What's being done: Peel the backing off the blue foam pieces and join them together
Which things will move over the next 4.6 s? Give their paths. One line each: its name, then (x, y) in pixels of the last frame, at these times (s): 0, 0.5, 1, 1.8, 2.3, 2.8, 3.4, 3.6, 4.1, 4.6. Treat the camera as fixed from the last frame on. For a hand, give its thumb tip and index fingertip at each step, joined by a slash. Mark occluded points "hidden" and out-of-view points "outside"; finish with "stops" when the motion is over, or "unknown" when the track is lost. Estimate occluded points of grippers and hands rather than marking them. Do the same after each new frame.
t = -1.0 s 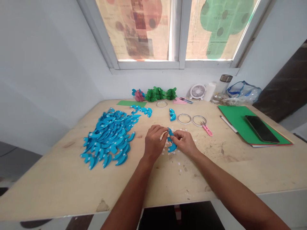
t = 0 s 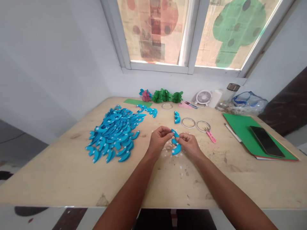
joined blue foam crescent pieces: (176, 142) (174, 141) (175, 142) (178, 146) (178, 146) (179, 140) (173, 133) stops
left hand: (174, 135)/(171, 133) (173, 134)/(171, 133) (174, 134)/(170, 132) (174, 139)/(175, 136) (173, 138)/(175, 135) (179, 140)/(176, 141) (174, 135)/(172, 136) stops
right hand: (175, 138)/(176, 142) (177, 136)/(176, 142) (177, 136)/(176, 141) (177, 138)/(178, 144) (177, 139)/(178, 145) (180, 133)/(179, 139) (175, 138)/(174, 139) stops

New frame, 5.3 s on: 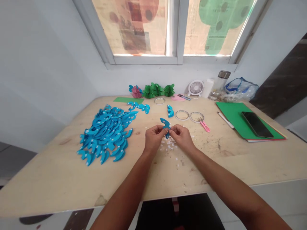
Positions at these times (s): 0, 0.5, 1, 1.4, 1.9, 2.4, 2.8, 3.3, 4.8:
joined blue foam crescent pieces: (166, 127) (168, 128) (168, 128) (168, 128) (168, 129) (167, 128) (167, 128) (164, 127) (160, 124)
left hand: (169, 129)/(168, 130) (170, 130)/(168, 132) (170, 131)/(169, 132) (170, 131)/(169, 132) (170, 132)/(168, 133) (169, 131)/(168, 132) (169, 131)/(167, 131) (166, 128)/(164, 129) (161, 126)/(159, 127)

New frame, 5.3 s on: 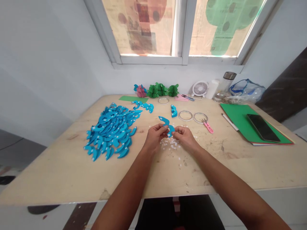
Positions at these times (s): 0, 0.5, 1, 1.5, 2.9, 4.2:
joined blue foam crescent pieces: (168, 126) (169, 126) (168, 128) (171, 126) (175, 122) (174, 122)
left hand: (168, 127)/(167, 129) (171, 129)/(170, 129) (169, 130)/(167, 130) (170, 129)/(171, 130) (174, 131)/(174, 131) (172, 131)/(174, 132)

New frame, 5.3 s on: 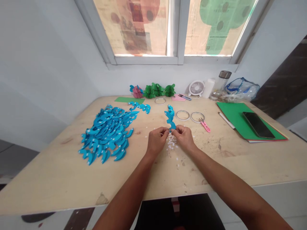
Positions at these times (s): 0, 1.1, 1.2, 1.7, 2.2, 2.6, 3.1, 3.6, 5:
joined blue foam crescent pieces: (171, 122) (171, 123) (171, 123) (170, 123) (171, 123) (170, 124) (171, 122) (171, 122) (171, 137)
left hand: (168, 131)/(171, 132) (168, 133)/(169, 134) (167, 133)/(169, 135) (166, 132)/(167, 133) (168, 133)/(170, 135) (168, 134)/(169, 135) (166, 134)/(166, 135) (164, 132)/(162, 134) (166, 129)/(168, 125)
right hand: (172, 130)/(175, 135) (172, 131)/(175, 136) (172, 132)/(175, 136) (171, 131)/(173, 136) (173, 131)/(175, 136) (171, 132)/(174, 136) (171, 130)/(173, 134) (171, 130)/(172, 134) (171, 130)/(170, 131)

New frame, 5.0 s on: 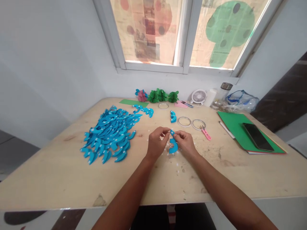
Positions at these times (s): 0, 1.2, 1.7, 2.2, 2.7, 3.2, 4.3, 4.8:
left hand: (169, 134)/(171, 130) (169, 136)/(172, 135) stops

